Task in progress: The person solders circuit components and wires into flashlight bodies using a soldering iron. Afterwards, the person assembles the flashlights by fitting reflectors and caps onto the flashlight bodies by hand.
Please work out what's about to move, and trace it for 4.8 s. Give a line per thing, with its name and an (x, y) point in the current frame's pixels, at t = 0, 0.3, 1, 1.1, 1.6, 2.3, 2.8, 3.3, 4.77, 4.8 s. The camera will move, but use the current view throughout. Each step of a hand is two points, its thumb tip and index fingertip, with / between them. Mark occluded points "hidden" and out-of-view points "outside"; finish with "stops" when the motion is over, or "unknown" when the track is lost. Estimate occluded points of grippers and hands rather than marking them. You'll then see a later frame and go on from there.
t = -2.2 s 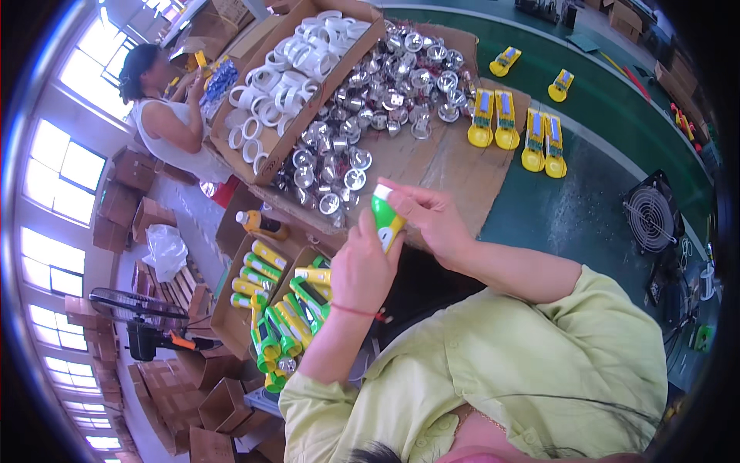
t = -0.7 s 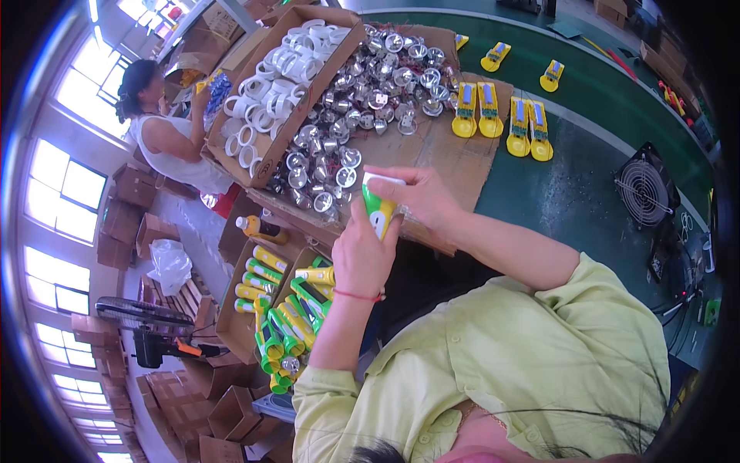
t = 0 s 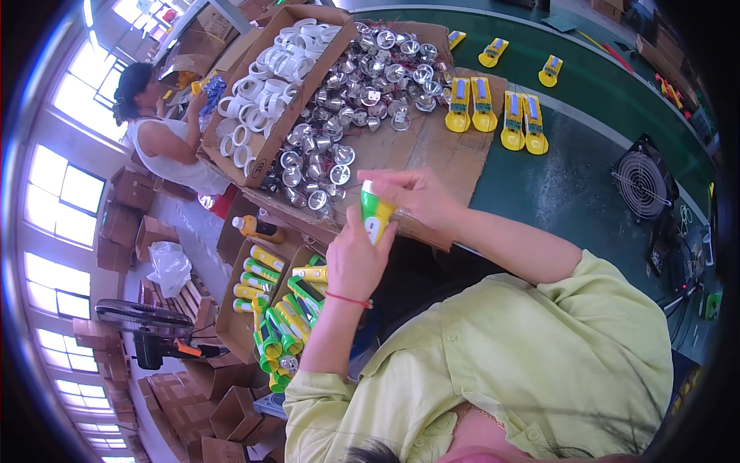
green and yellow flashlight: (376, 215) (392, 245) (390, 195) (390, 190) (395, 222) (401, 223) (297, 271) (286, 281) (202, 315) (202, 315)
left hand: (392, 226)/(361, 211) (412, 267)/(385, 226) (405, 192)/(389, 181) (397, 190)/(387, 172) (380, 204)/(374, 182) (441, 244)/(417, 195) (392, 261)/(341, 221) (384, 266)/(334, 232) (255, 303)/(239, 293) (247, 300)/(233, 291)
right hand: (377, 178)/(360, 177) (393, 241)/(370, 211) (421, 168)/(412, 131) (422, 224)/(402, 186) (423, 257)/(418, 233) (412, 256)/(397, 225) (371, 268)/(355, 235) (355, 276)/(342, 253) (375, 299)/(360, 286) (362, 303)/(344, 287)

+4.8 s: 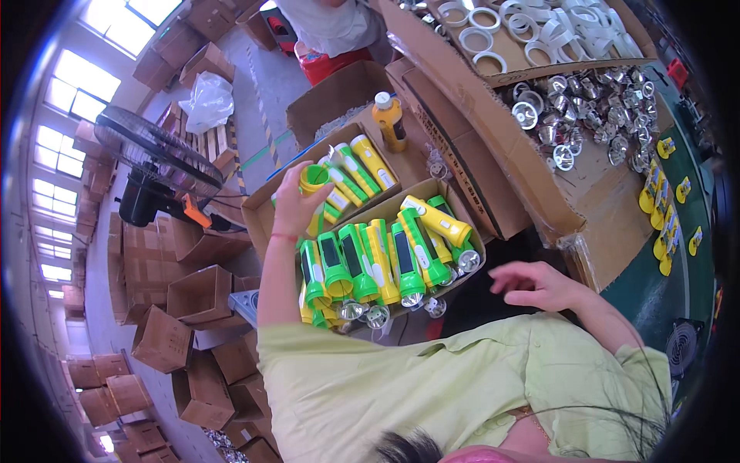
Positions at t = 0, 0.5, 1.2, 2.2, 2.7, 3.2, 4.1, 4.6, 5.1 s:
green and yellow flashlight: (313, 193) (466, 315) (458, 236) (466, 234) (469, 226) (462, 224) (500, 227) (507, 270) (531, 355)
white plastic ring cap: hidden hidden (487, 19) (495, 27) (477, 51) (486, 71) (514, 165) (532, 242) (582, 332)
silver reflector: hidden (466, 242) (443, 203) (458, 201) (459, 194) (455, 190) (486, 184) hidden hidden
left hand: (335, 196)/(319, 172) (491, 315)/(501, 277) (440, 207)/(454, 180) (460, 203)/(466, 179) (462, 196)/(460, 173) (466, 195)/(453, 164) (489, 191)/(484, 158) (496, 201)/(516, 200) (508, 379)/(533, 344)
right hand: (508, 300)/(493, 268) (470, 252)/(449, 223) (493, 36)/(500, 33) (493, 30)/(494, 22) (466, 53)/(486, 44) (487, 44)/(492, 36) (516, 204)/(522, 184) (512, 273)/(532, 245) (568, 359)/(570, 324)

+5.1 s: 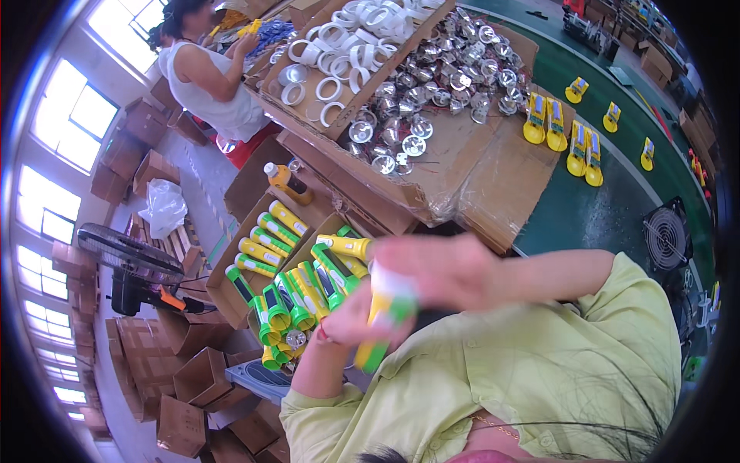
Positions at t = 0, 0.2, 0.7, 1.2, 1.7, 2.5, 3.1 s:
green and yellow flashlight: (384, 318) (383, 280) (384, 229) (367, 230) (348, 256) (351, 281) (351, 230)
white plastic ring cap: (393, 279) (393, 233) (396, 200) (375, 196) (343, 207) (349, 228) (356, 194)
left hand: (387, 348)/(408, 312) (413, 278)/(398, 246) (399, 230)/(369, 208) (383, 238)/(351, 215) (372, 234)/(342, 214) (370, 288)/(382, 250) (373, 223)/(337, 212)
right hand: (416, 310)/(385, 278) (409, 242)/(389, 214) (390, 209)/(382, 188) (372, 203)/(353, 198) (351, 200)/(326, 194) (350, 238)/(328, 219) (354, 191)/(338, 189)

